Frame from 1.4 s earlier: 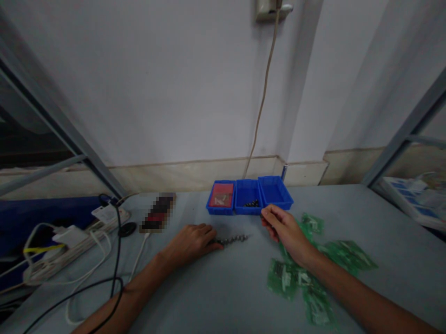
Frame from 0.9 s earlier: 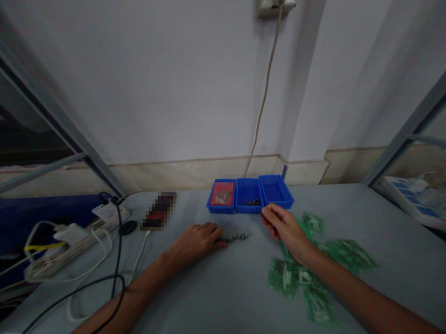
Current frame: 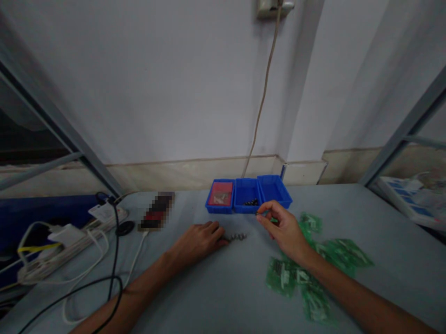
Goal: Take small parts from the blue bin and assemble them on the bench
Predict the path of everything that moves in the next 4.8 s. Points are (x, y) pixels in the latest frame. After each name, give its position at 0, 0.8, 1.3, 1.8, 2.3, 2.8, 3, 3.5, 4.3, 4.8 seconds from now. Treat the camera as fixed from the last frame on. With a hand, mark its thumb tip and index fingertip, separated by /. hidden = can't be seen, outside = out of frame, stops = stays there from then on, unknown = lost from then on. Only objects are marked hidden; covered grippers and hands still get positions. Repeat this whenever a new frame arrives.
left hand: (227, 243)/(220, 238) (216, 222)/(214, 225) (218, 227)/(215, 231) (225, 242)/(220, 238) stops
right hand: (257, 216)/(259, 215) (265, 206)/(263, 215) (262, 210)/(261, 212) (257, 213)/(259, 214) (261, 210)/(260, 213) (261, 209)/(261, 216) (261, 209)/(262, 216) (263, 207)/(263, 215) (256, 218)/(259, 217) (263, 209)/(259, 211)

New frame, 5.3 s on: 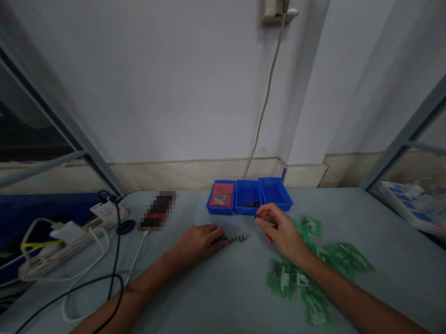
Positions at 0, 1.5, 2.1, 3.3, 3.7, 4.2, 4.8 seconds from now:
left hand: (227, 242)/(222, 241) (233, 247)/(235, 236) (233, 247)/(234, 239) (231, 248)/(224, 241) (228, 246)/(227, 241) (229, 245)/(229, 244) (232, 247)/(236, 235)
right hand: (256, 218)/(258, 217) (245, 247)/(242, 243) (243, 244)/(239, 238) (259, 209)/(259, 219) stops

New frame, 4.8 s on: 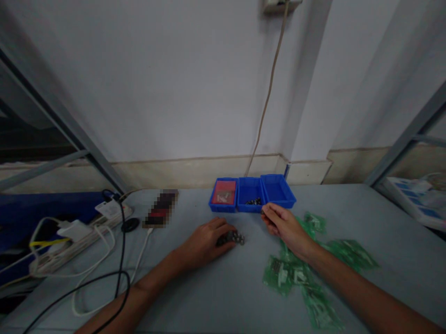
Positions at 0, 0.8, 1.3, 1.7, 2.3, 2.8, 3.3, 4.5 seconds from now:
left hand: (236, 244)/(239, 233) (231, 249)/(235, 235) (226, 240)/(229, 237) (228, 238)/(231, 237) (230, 237)/(233, 235) (223, 242)/(229, 238) (225, 243)/(229, 233) (214, 242)/(216, 240)

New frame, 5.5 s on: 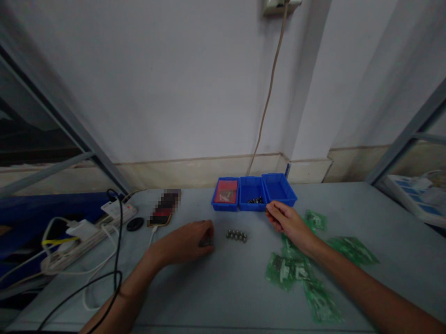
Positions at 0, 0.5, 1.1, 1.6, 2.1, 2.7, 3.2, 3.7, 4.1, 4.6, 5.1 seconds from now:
left hand: (211, 249)/(211, 240) (217, 248)/(213, 242) (222, 237)/(228, 232) (224, 238)/(227, 232) (211, 242)/(211, 240) (219, 234)/(226, 229) (220, 238)/(226, 229) (220, 234)/(225, 231) (214, 239)/(229, 228) (241, 246)/(237, 229) (247, 235)/(245, 232)
right hand: (266, 205)/(269, 216) (267, 205)/(268, 215) (265, 206)/(267, 216) (265, 206)/(267, 217) (266, 206)/(269, 217) (265, 207)/(268, 216) (263, 212)/(264, 212) (262, 213)/(264, 213) (265, 208)/(266, 216) (268, 203)/(270, 215) (269, 201)/(272, 213)

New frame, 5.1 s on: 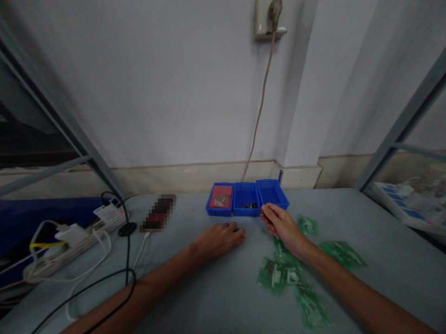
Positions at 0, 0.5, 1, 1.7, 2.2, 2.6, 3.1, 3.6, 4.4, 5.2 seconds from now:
left hand: (241, 240)/(238, 237) (230, 232)/(230, 232) (237, 233)/(235, 230) (245, 236)/(243, 233) (243, 236)/(240, 234) stops

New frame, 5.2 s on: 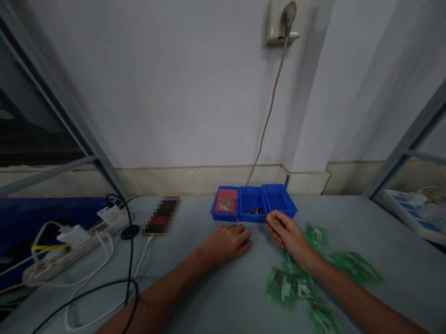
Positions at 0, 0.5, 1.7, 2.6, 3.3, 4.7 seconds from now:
right hand: (267, 216)/(269, 224) (270, 212)/(272, 224) (269, 213)/(272, 225) (266, 220)/(268, 219) (276, 209)/(279, 225) (269, 217)/(270, 221)

